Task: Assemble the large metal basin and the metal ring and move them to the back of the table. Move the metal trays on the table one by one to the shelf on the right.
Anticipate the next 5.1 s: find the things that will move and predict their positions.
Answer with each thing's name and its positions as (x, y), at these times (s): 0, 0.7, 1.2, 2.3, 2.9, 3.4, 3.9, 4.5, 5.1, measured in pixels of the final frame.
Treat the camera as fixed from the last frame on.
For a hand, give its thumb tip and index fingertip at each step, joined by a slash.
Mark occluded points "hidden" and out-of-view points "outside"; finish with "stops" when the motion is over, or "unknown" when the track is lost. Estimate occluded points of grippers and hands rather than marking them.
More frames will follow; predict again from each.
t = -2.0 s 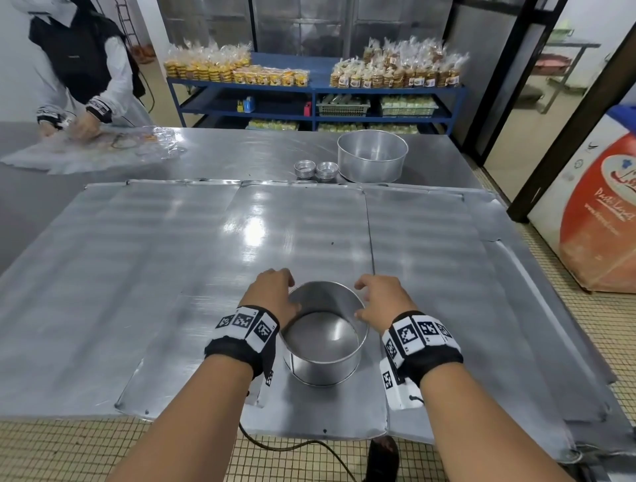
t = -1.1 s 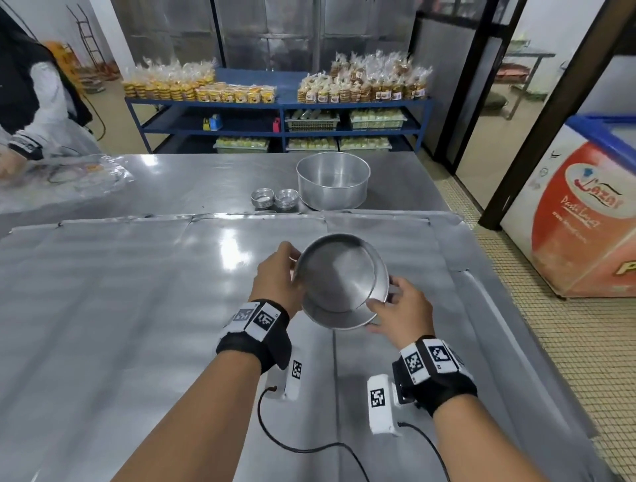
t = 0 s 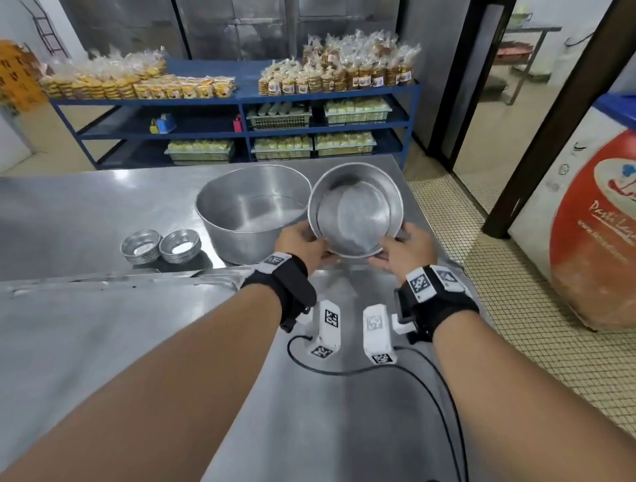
flat metal baking tray: (109, 368) (109, 368) (109, 368) (109, 368) (109, 368) (134, 464) (171, 480) outside (308, 472)
left hand: (330, 251)/(331, 231) (327, 224)/(324, 224) (337, 255)/(330, 250) outside outside outside unknown
right hand: (378, 243)/(381, 226) (371, 219)/(373, 231) (366, 235)/(375, 259) outside outside outside unknown

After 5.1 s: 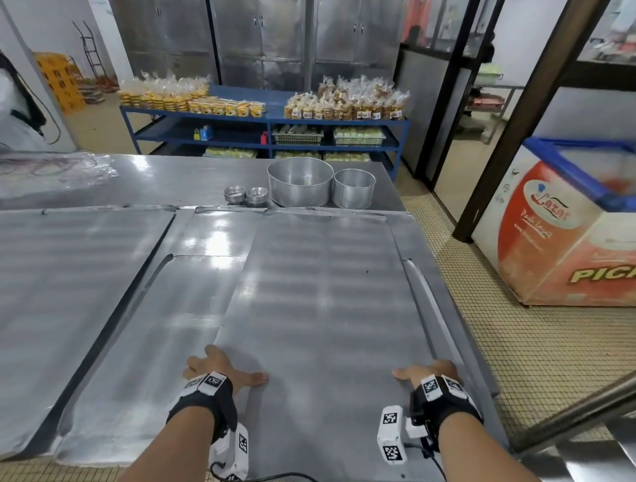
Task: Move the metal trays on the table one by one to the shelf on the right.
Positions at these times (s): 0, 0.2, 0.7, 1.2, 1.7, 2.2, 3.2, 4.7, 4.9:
flat metal baking tray: (323, 323) (327, 320) (325, 320) (311, 324) (272, 343) (233, 398) outside outside outside
left hand: (269, 375)/(210, 356) (274, 376)/(216, 359) (270, 377)/(207, 363) (229, 356)/(212, 375) (181, 349)/(157, 367) (123, 391)/(103, 390) (55, 446)/(74, 416) unknown
right hand: (387, 378)/(424, 377) (391, 375)/(428, 372) (392, 370)/(426, 364) (399, 386)/(411, 384) (344, 420)/(365, 429) outside outside unknown

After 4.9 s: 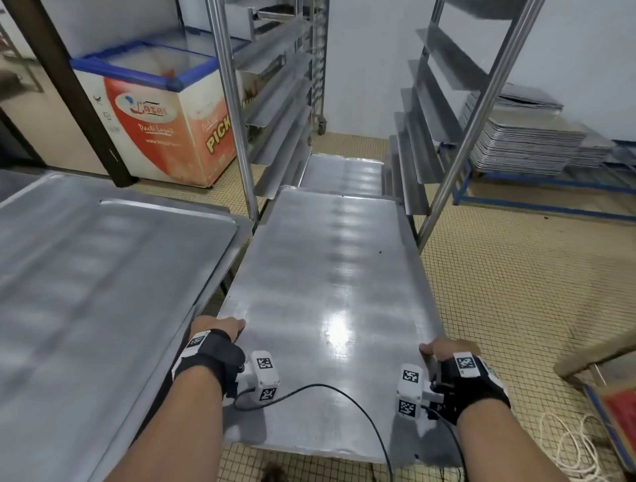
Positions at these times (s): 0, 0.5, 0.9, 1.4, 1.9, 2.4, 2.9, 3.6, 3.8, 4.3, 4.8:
flat metal baking tray: (336, 298) (336, 277) (337, 264) (340, 243) (345, 232) (343, 222) (342, 218) (342, 199) (342, 193) (342, 189) (328, 183)
right hand: (422, 345)/(431, 346) (415, 295)/(426, 302) (397, 286)/(402, 286) (394, 253)/(399, 252) (395, 242)/(402, 245) (376, 250)/(404, 250) (364, 293)/(373, 257) (378, 255)/(372, 226) (373, 249)/(373, 219) (371, 239)/(372, 210) (369, 243)/(371, 219)

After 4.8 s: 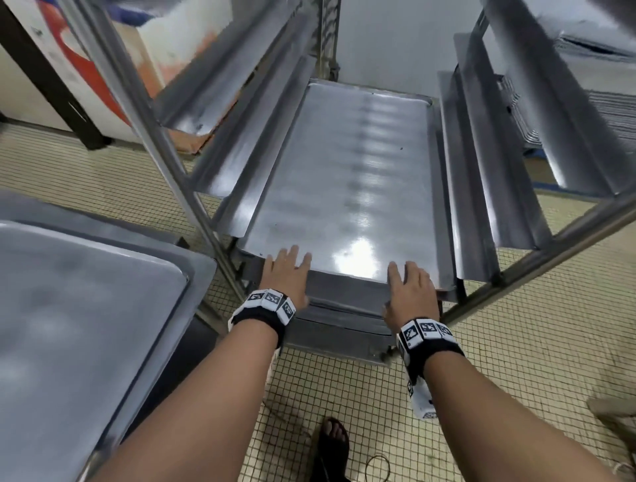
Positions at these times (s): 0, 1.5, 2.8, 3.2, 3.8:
flat metal baking tray: (65, 328) (3, 401) outside outside outside
left hand: (302, 297)/(306, 252) outside outside unknown
right hand: (389, 304)/(395, 264) outside outside outside outside

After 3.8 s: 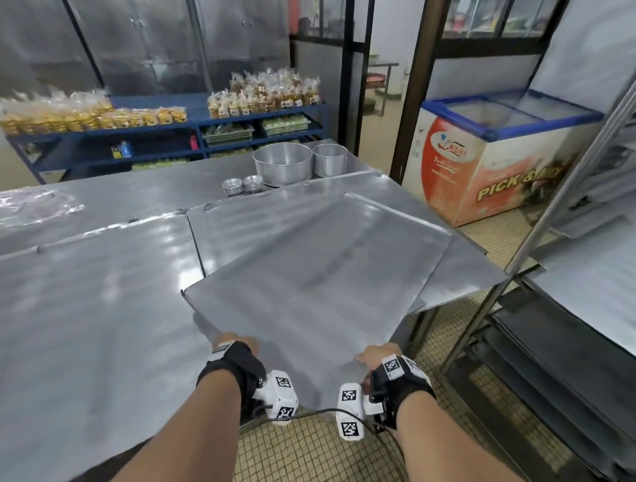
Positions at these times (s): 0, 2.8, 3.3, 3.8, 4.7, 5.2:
flat metal baking tray: (318, 283) (144, 393) (81, 375) (96, 337) (101, 329) (94, 352)
left hand: (262, 321)/(237, 347) outside outside outside outside outside
right hand: (357, 355)/(365, 357) (269, 386)/(266, 386) unknown

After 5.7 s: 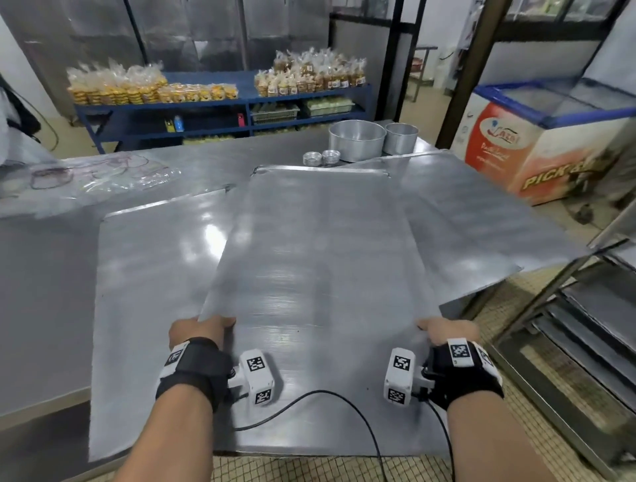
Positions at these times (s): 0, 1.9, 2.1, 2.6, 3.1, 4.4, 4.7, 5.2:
flat metal baking tray: (322, 283) outside outside outside outside outside outside outside
left hand: (233, 318)/(218, 320) (543, 281)/(524, 277) (554, 279)/(531, 272) (596, 268)/(584, 265) (635, 260)/(617, 256) outside (633, 300)/outside outside
right hand: (418, 325)/(434, 332) outside outside outside outside outside outside outside

